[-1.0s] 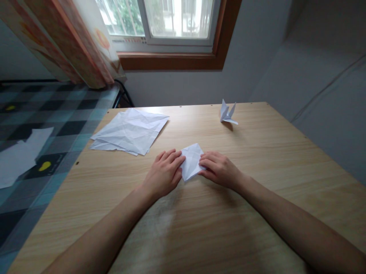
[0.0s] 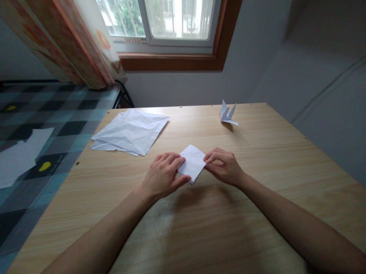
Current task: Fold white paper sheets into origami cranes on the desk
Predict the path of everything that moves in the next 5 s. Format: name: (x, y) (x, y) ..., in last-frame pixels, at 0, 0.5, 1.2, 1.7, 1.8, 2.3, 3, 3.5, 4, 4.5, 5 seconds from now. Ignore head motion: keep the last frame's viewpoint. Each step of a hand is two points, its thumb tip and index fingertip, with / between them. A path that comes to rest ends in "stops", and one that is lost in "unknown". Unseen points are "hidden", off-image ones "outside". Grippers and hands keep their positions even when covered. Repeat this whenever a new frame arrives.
partly folded white origami paper: (192, 163) (191, 168) (191, 161) (191, 162) (191, 162) (193, 165) (188, 164) (191, 165) (187, 172) stops
left hand: (191, 177)/(185, 163) (177, 168)/(180, 165) (175, 165)/(185, 154) (180, 176)/(186, 169) (180, 177)/(186, 169) (186, 173)/(183, 172) (182, 166)/(182, 142) (185, 171)/(190, 149) (185, 169)/(187, 149) (181, 158)/(181, 162) (179, 158)/(179, 150)
right hand: (204, 165)/(208, 167) (206, 163)/(208, 164) (193, 177)/(191, 171) (198, 177)/(195, 171) (200, 176)/(196, 171) (198, 183)/(198, 176) (196, 177)/(189, 179) (199, 182)/(190, 180) (198, 181)/(192, 179) (194, 186)/(189, 180) (201, 171)/(196, 174)

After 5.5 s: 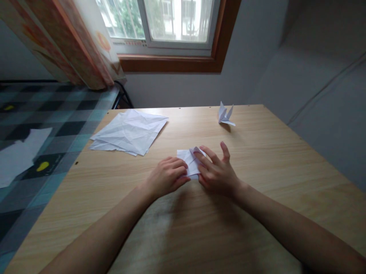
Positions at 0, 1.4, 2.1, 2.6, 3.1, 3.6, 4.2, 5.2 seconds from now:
left hand: (190, 178)/(186, 178) (190, 183)/(192, 177) (183, 174)/(188, 175) (182, 175)/(189, 178) (182, 176)/(190, 176) (191, 181)/(194, 172) (187, 177)/(196, 171) (189, 179)/(188, 159)
right hand: (199, 172)/(197, 170) (204, 155)/(200, 140) (214, 153)/(211, 138) (215, 157)/(215, 157) (216, 157)/(220, 157) (218, 141)/(217, 138) (194, 171)/(189, 154) (199, 158)/(197, 153)

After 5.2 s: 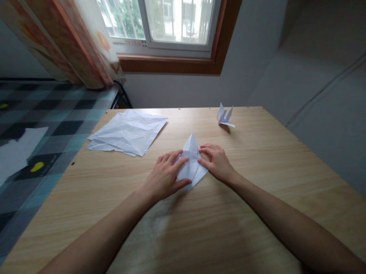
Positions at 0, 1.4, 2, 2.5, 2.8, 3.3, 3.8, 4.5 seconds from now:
left hand: (189, 180)/(188, 160) (191, 180)/(189, 159) (183, 163)/(178, 159) (183, 170)/(189, 159) (186, 176)/(190, 159) (190, 183)/(186, 158) (189, 179)/(181, 155) (189, 182)/(180, 158)
right hand: (199, 160)/(197, 154) (193, 169)/(192, 152) (192, 170)/(190, 163) (201, 161)/(196, 152) (186, 179)/(183, 158) (195, 182)/(191, 168) (201, 176)/(198, 175) (198, 172)/(197, 177)

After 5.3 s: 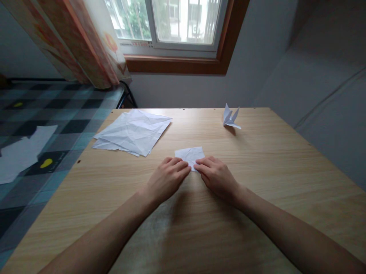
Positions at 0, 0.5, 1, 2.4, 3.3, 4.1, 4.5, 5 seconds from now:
partly folded white origami paper: (190, 158) (193, 164) (193, 167) (192, 166) (189, 168) (193, 166) (191, 168) (194, 165)
left hand: (187, 172)/(190, 172) (185, 172)/(189, 164) (183, 173)/(190, 163) (186, 180)/(192, 165) (178, 172)/(186, 150) (190, 183)/(188, 162) (178, 166)/(177, 170) (184, 177)/(191, 171)
right hand: (200, 170)/(194, 171) (198, 188)/(188, 186) (210, 173)/(199, 171) (199, 167)/(198, 168) (195, 185)/(202, 181) (206, 168)/(204, 171) (200, 180)/(197, 183) (190, 187)/(182, 174)

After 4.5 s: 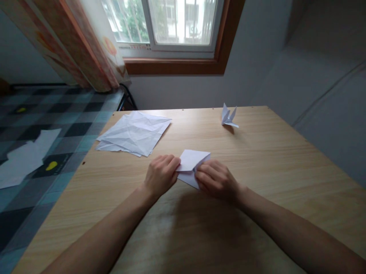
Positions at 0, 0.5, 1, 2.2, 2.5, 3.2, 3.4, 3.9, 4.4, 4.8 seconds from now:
partly folded white origami paper: (191, 166) (194, 164) (193, 161) (193, 159) (192, 161) (189, 160) (189, 160) (187, 162) (194, 158) (194, 157)
left hand: (178, 165)/(178, 169) (184, 175)/(191, 169) (184, 179)/(191, 169) (187, 170)/(190, 157) (189, 171)/(179, 139) (181, 165)/(183, 145) (185, 164)/(185, 156) (176, 154)/(175, 158) (189, 171)/(190, 169) (188, 172)/(194, 166)
right hand: (199, 177)/(197, 180) (190, 185)/(182, 173) (199, 175)/(190, 174) (203, 172)/(198, 172) (199, 173)/(197, 172) (196, 176)/(192, 177) (195, 178)/(189, 177) (193, 186)/(185, 186) (195, 177)/(188, 175) (196, 174)/(195, 175)

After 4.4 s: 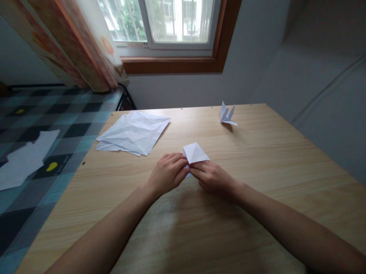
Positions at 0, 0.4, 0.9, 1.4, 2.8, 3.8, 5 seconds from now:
partly folded white origami paper: (193, 157) (193, 156) (194, 155) (196, 156) (197, 157) (195, 160) (193, 171)
left hand: (188, 169)/(190, 167) (187, 171)/(193, 165) (188, 172)/(195, 168) (192, 178)/(194, 173) (189, 173)/(188, 175) (190, 176)/(191, 173) (185, 164)/(188, 162)
right hand: (194, 175)/(188, 174) (195, 173)/(195, 173) (197, 171)/(197, 174) (199, 168)/(196, 172) (208, 167)/(201, 143) (202, 158)/(199, 159) (197, 162)/(195, 163)

